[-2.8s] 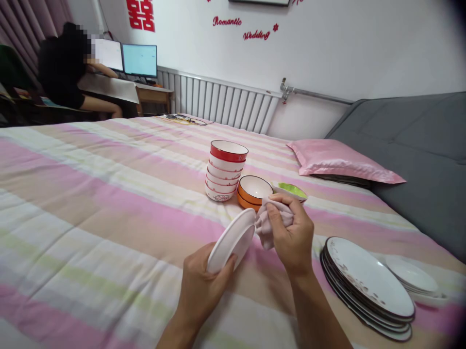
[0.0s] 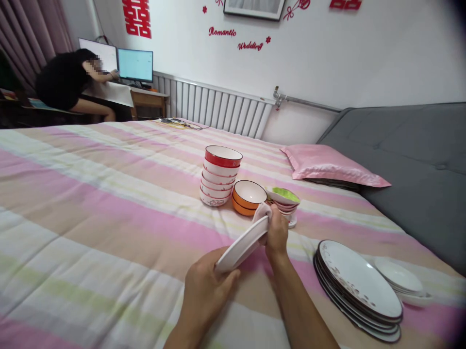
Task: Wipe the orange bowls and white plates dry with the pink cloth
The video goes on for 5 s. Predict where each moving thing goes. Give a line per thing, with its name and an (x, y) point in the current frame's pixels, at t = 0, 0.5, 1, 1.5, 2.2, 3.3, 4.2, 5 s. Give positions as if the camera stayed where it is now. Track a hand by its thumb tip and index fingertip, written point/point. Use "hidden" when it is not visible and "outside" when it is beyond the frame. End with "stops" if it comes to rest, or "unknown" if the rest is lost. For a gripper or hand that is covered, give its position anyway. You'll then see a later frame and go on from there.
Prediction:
small white plate: (242, 244) (236, 235) (213, 245) (206, 245) (216, 250) (222, 278) (244, 264) (209, 252)
pale pink cloth: (262, 214) (268, 226) (248, 231) (239, 229) (245, 226) (225, 239) (244, 217) (232, 228)
left hand: (234, 270)/(236, 253) (223, 253)/(223, 248) (196, 237)/(192, 231) (188, 240)/(180, 227) (208, 248)/(199, 233) (226, 268)/(223, 258) (252, 292)/(248, 274) (213, 250)/(200, 235)
right hand: (273, 205)/(266, 220) (277, 200)/(262, 198) (257, 210)/(247, 201) (240, 234)/(240, 197) (248, 215)/(241, 202) (214, 255)/(220, 228) (249, 215)/(243, 218) (233, 222)/(230, 204)

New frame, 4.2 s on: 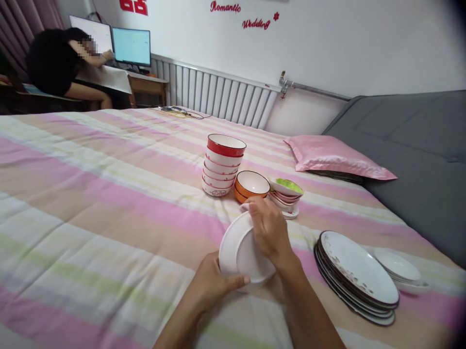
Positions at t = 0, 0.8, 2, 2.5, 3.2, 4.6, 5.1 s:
small white plate: (246, 252) (211, 240) hidden (228, 227) (212, 242) (206, 248) (209, 247)
pale pink cloth: (247, 207) (234, 217) (216, 224) (198, 224) (227, 200) (204, 238) (218, 216)
left hand: (254, 278)/(250, 262) (216, 238)/(202, 223) unknown
right hand: (252, 204)/(245, 208) (235, 211)/(232, 194) (188, 298)/(184, 228) (190, 260)/(180, 238) (232, 211)/(228, 191) (218, 259)/(196, 245) (225, 228)/(214, 211)

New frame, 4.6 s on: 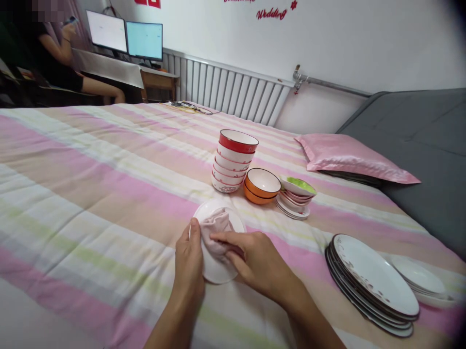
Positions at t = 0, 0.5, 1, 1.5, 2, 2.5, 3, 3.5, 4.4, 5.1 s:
small white plate: (218, 241) (221, 240) (223, 240) (222, 237) (226, 230) (230, 240) (219, 242) (216, 241) (226, 241) (221, 241)
pale pink cloth: (216, 232) (230, 210) (248, 245) (230, 271) (231, 240) (250, 218) (240, 241) (217, 238) (235, 202) (210, 231)
left hand: (199, 219)/(208, 217) (207, 220)/(216, 215) (206, 220)/(212, 213) (200, 218)/(215, 222) (212, 223)/(228, 224) (213, 222)/(226, 227) (193, 219)/(206, 217) (193, 219)/(206, 219) (211, 224)/(223, 223) (188, 218)/(214, 214)
right hand: (230, 253)/(209, 238) (237, 223)/(226, 205) (251, 243)/(248, 235) (231, 273)/(227, 266) (232, 235)/(233, 223) (251, 216)/(250, 207) (249, 241)/(240, 236) (229, 256)/(216, 253) (236, 214)/(233, 196) (217, 260)/(199, 257)

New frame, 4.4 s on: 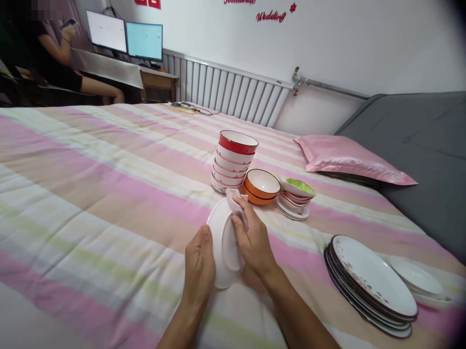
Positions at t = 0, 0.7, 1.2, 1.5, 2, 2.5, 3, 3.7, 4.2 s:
small white plate: (226, 242) (221, 242) (221, 241) (221, 243) (221, 243) (220, 248) (225, 244) (228, 240) (235, 244)
pale pink cloth: (235, 204) (210, 232) (228, 267) (241, 264) (246, 223) (214, 212) (235, 216) (260, 206) (251, 223)
left hand: (211, 225)/(223, 224) (188, 219)/(214, 215) (188, 216)/(213, 211) (189, 216)/(211, 212) (193, 216)/(211, 211) (208, 219)/(214, 213) (230, 237)/(217, 218) (231, 236)/(220, 220) (249, 257)/(250, 251)
right hand: (236, 216)/(233, 198) (217, 261)/(199, 258) (250, 281)/(226, 297) (258, 274)/(244, 282) (264, 229)/(247, 224) (227, 233)/(207, 220) (245, 231)/(229, 207) (269, 212)/(265, 190) (243, 229)/(242, 210)

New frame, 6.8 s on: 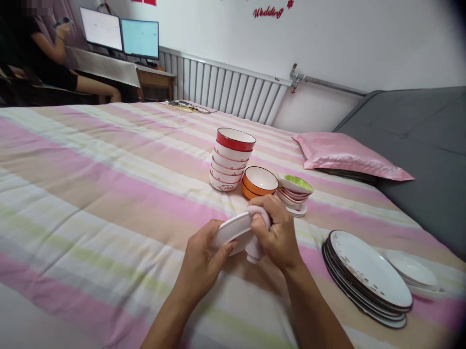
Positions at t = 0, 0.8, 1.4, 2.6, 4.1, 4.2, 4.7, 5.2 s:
small white plate: (234, 234) (229, 223) (227, 224) (228, 230) (224, 228) (223, 228) (228, 229) (230, 228)
pale pink cloth: (257, 234) (266, 228) (264, 234) (265, 244) (255, 230) (255, 230) (257, 235) (259, 230)
left hand: (234, 238)/(234, 233) (220, 228)/(215, 221) (218, 227)/(208, 216) (221, 230)/(204, 208) (223, 232)/(216, 230) (224, 232)/(216, 235) (230, 244)/(231, 246) (230, 242)/(230, 245)
right hand: (255, 215)/(249, 214) (260, 203)/(256, 207) (260, 201)/(258, 208) (259, 210)/(260, 214) (255, 208)/(255, 204) (255, 207)/(255, 204) (261, 208)/(258, 208) (263, 206)/(264, 203)

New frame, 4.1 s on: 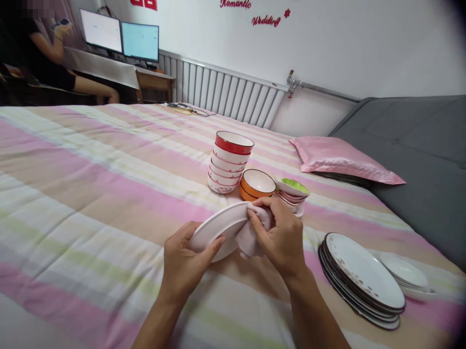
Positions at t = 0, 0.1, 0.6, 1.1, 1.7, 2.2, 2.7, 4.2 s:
pale pink cloth: (253, 233) (253, 233) (255, 238) (257, 232) (250, 235) (254, 234) (252, 237) (257, 213)
left hand: (222, 235)/(214, 233) (223, 235)/(214, 238) (228, 246)/(229, 249) (229, 245)/(228, 248) (229, 244)/(225, 248) (229, 246)/(225, 256) (231, 246)/(228, 256) (230, 245)/(227, 238)
right hand: (253, 211)/(253, 207) (253, 210)/(253, 207) (259, 211)/(256, 211) (261, 209)/(262, 207) (257, 212)/(251, 207) (257, 213)/(250, 210) (256, 214)/(249, 212) (252, 205)/(248, 198)

